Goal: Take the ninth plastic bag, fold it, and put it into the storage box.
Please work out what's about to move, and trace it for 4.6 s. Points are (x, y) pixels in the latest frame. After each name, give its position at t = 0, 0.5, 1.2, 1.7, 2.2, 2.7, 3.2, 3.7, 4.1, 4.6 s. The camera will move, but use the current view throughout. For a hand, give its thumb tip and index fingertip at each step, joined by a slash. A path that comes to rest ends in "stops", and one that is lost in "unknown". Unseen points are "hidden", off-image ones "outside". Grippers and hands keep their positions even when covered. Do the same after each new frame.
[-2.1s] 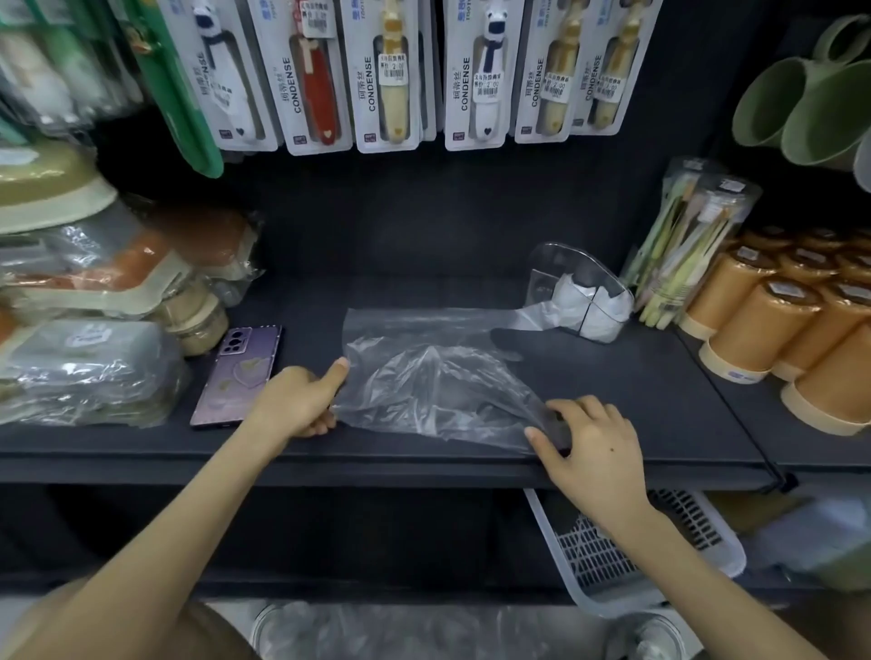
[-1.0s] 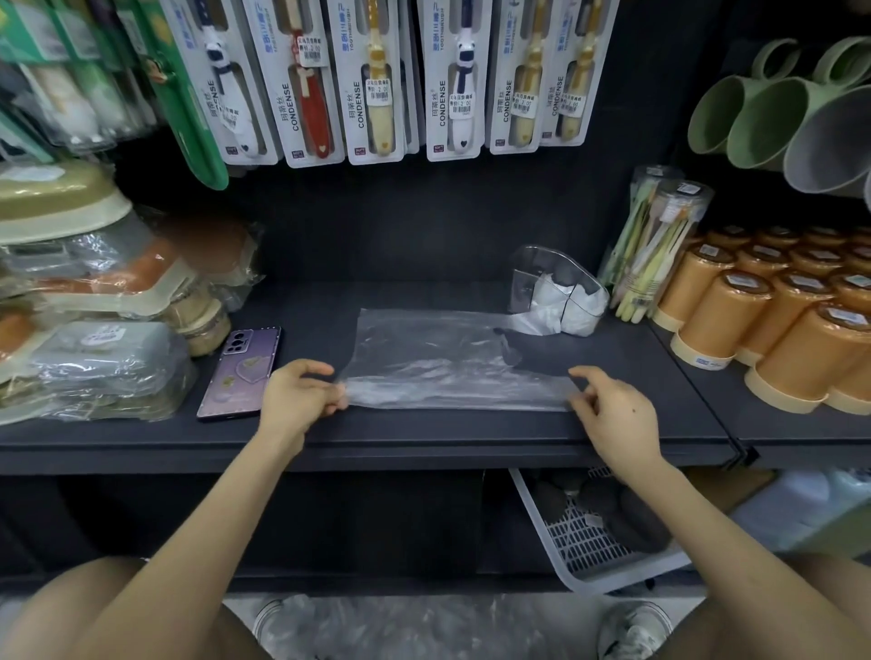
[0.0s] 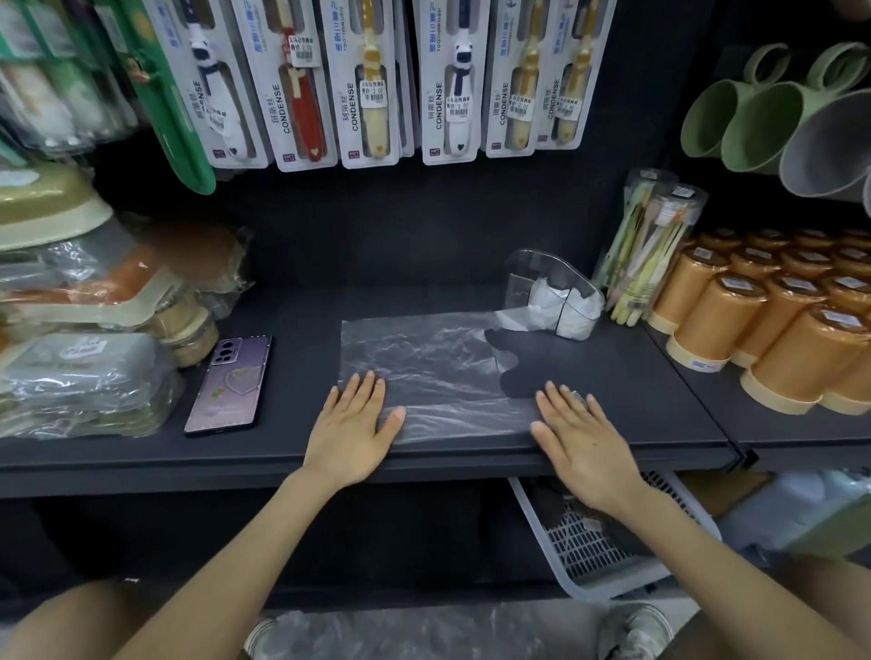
translucent plastic bag: (435, 378) (435, 378) (435, 378) (425, 377) (432, 419) (438, 399) (432, 387) (435, 391) (442, 388) (494, 377)
left hand: (400, 403)/(380, 372) (405, 372)/(393, 342) (388, 344)/(373, 318) (387, 410)/(390, 414) (374, 434)/(371, 443) (372, 380)/(366, 405) (344, 379)/(333, 390) (391, 378)/(383, 366) (400, 391)/(380, 350) (413, 396)/(383, 351)
right hand: (543, 424)/(538, 380) (459, 400)/(454, 363) (462, 331)/(467, 312) (442, 426)/(451, 437) (448, 441)/(454, 457) (459, 379)/(469, 391) (458, 368)/(466, 377) (461, 369)/(466, 376) (466, 366)/(464, 366) (408, 379)/(410, 357)

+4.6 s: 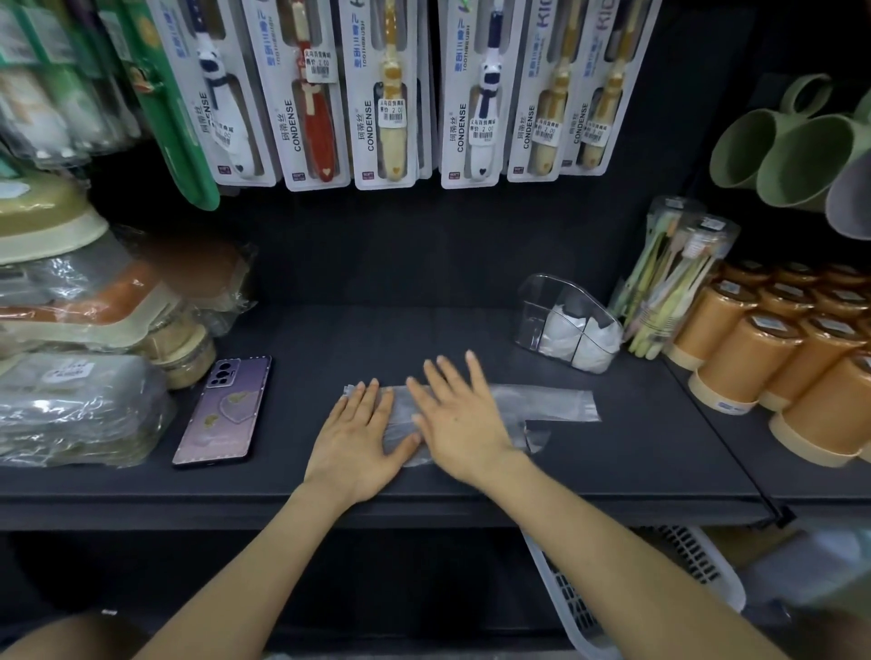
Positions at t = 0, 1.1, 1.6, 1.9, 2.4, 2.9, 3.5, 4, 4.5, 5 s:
translucent plastic bag: (506, 411) (450, 424) (462, 437) (465, 439) (463, 436) (462, 435) (472, 437) (471, 437) (487, 439) (482, 439)
left hand: (420, 434)/(388, 378) (418, 428)/(391, 373) (407, 480)/(400, 459) (382, 446)/(380, 445) (359, 416)/(356, 437) (356, 415)/(355, 401) (435, 437)/(435, 396) (434, 442)/(437, 395) (436, 441)/(432, 394) (443, 446)/(433, 394)
right hand: (414, 413)/(417, 385) (473, 464)/(481, 450) (498, 467)/(499, 475) (501, 437)/(503, 452) (503, 426)/(505, 415) (497, 419)/(507, 428) (494, 420)/(505, 428) (501, 396)/(500, 393) (553, 433)/(556, 401) (550, 441)/(544, 411)

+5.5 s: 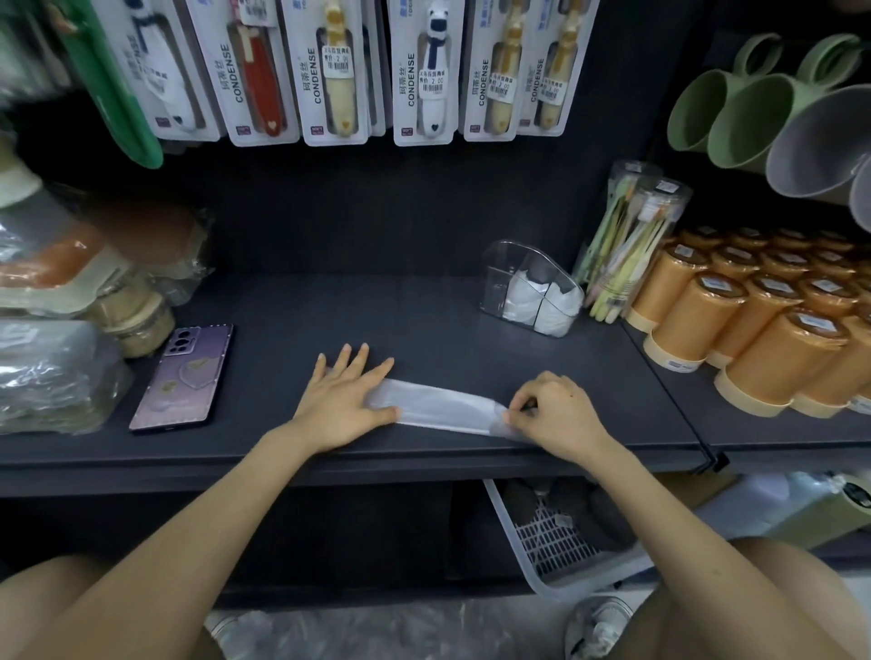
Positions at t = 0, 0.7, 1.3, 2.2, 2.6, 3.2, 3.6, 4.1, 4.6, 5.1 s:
translucent plastic bag: (442, 408) (427, 397) (407, 360) (423, 400) (426, 404) (424, 404) (430, 403) (425, 405) (428, 404) (453, 402)
left hand: (405, 402)/(391, 351) (479, 423)/(465, 400) (426, 372)/(444, 383) (414, 336)/(385, 339) (423, 380)/(403, 342) (392, 370)/(379, 351) (430, 411)/(396, 327) (404, 371)/(385, 341) (399, 364)/(394, 331) (410, 375)/(401, 353)
right hand: (504, 412)/(506, 416) (482, 372)/(476, 372) (432, 379)/(430, 388) (454, 412)/(463, 415) (459, 419)/(462, 421) (441, 397)/(466, 428) (424, 409)/(478, 426) (428, 430)/(461, 430) (433, 429)/(469, 433) (478, 423)/(491, 398)

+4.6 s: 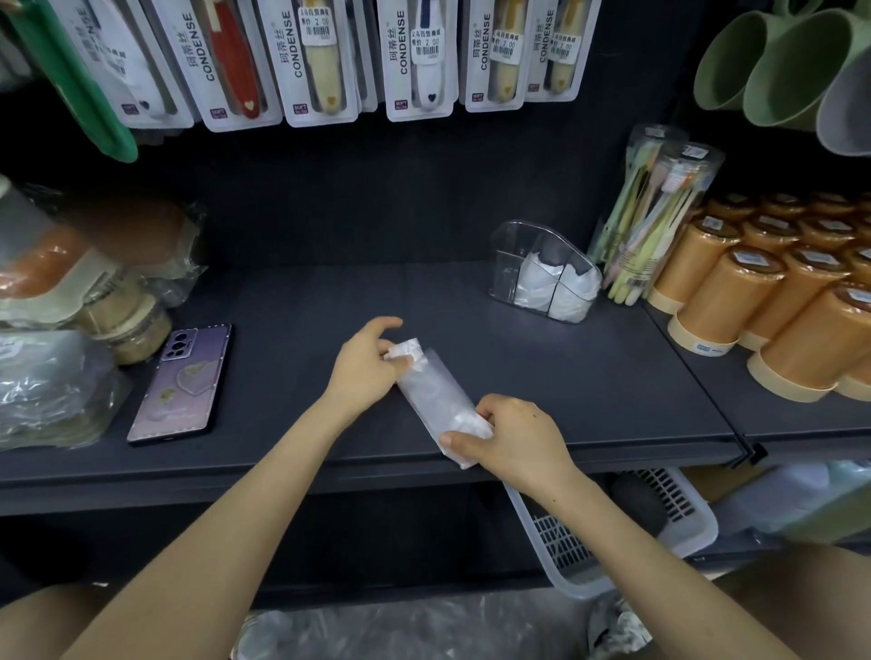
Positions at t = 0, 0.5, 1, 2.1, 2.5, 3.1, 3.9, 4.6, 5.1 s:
translucent plastic bag: (438, 401) (464, 398) (449, 396) (476, 407) (488, 410) (474, 408) (473, 399) (467, 362) (468, 368)
left hand: (406, 360)/(399, 324) (418, 371)/(408, 347) (413, 371)/(405, 348) (448, 397)/(454, 353) (451, 392)/(454, 352) (431, 379)/(437, 349) (456, 371)/(458, 325) (462, 366)/(475, 350) (452, 371)/(466, 355)
right hand: (444, 429)/(482, 432) (492, 420)/(505, 392) (477, 431)/(481, 385) (499, 420)/(504, 366) (536, 412)/(543, 397) (527, 399)/(551, 404) (515, 378)/(532, 369) (481, 356)/(472, 353) (477, 365)/(473, 345)

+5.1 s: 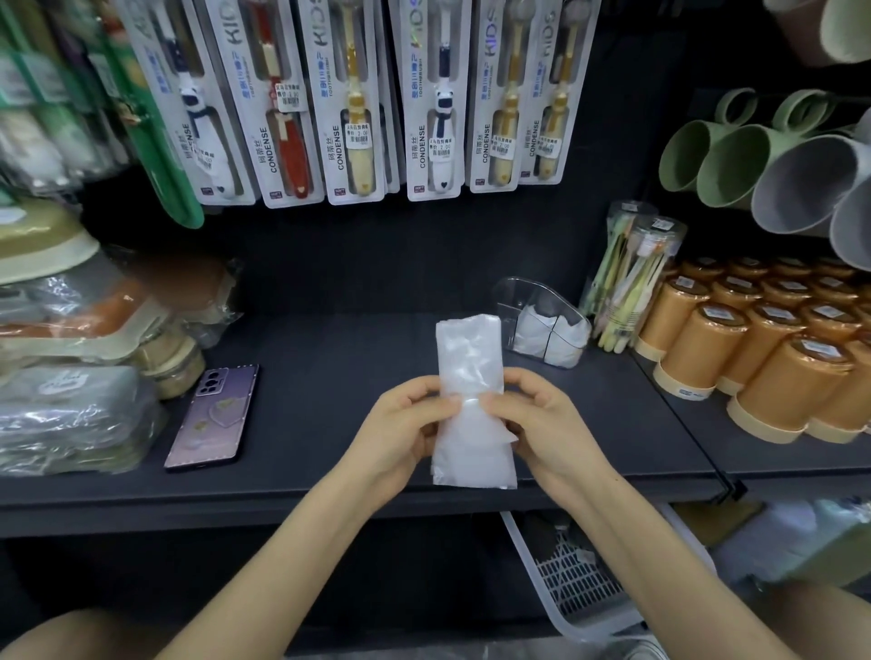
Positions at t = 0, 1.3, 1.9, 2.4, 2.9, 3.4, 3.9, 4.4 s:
translucent plastic bag: (472, 401) (539, 352) (545, 310) (534, 337) (529, 344) stops
clear plastic storage box: (540, 321) (540, 321) (541, 318) (528, 331) (525, 334) (527, 334) (537, 331) (537, 342)
left hand: (459, 405)/(471, 391) (520, 370)/(514, 363) (506, 306)/(511, 297) (490, 341)/(481, 319) (490, 349)/(480, 326) (489, 346)/(483, 322) (497, 329)/(501, 322) (457, 376)/(451, 363)
right hand: (480, 400)/(476, 382) (551, 361)/(551, 363) (549, 315)/(563, 313) (552, 349)/(556, 316) (522, 351)/(540, 343) (522, 348)/(540, 323) (552, 346)/(568, 332) (548, 542)/(569, 575)

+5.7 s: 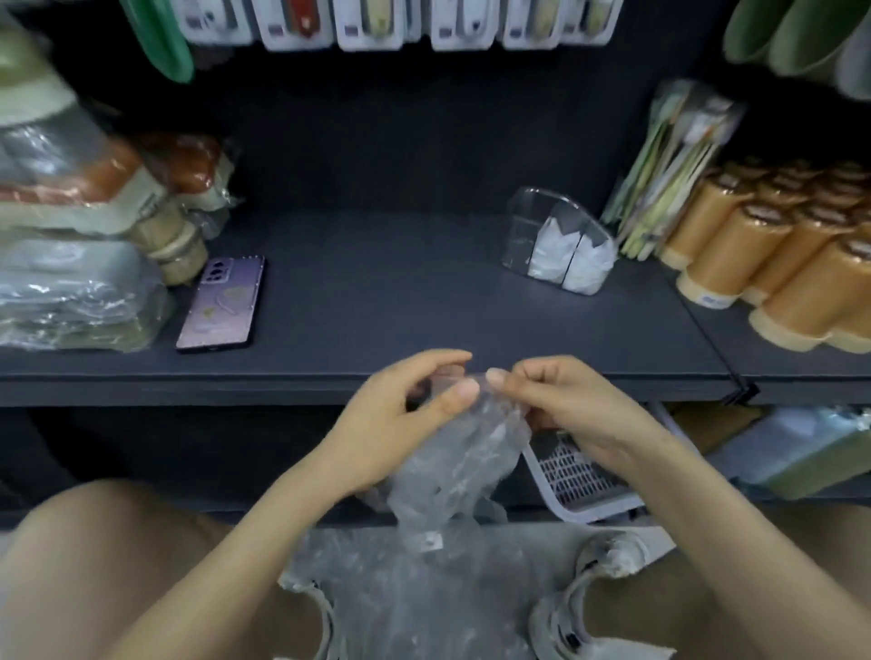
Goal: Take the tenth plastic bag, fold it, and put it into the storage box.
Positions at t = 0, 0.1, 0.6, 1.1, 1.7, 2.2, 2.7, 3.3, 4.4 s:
translucent plastic bag: (456, 463) (470, 435) (488, 375) (442, 351) (431, 356) (421, 362) (425, 320) (396, 362) (416, 355)
left hand: (475, 388)/(482, 357) (505, 370)/(490, 329) (447, 249)/(456, 266) (445, 226)/(427, 224) (358, 329)/(356, 295) (439, 257)/(459, 275) (361, 267)/(377, 278) (298, 306)/(309, 300) (454, 224)/(460, 234)
right hand: (481, 375)/(513, 407) (488, 319)/(510, 370) (530, 254)/(541, 276) (455, 252)/(451, 257) (525, 252)/(544, 238) (425, 303)/(453, 243) (449, 336)/(451, 299) (466, 316)/(464, 278) (455, 214)/(442, 222)

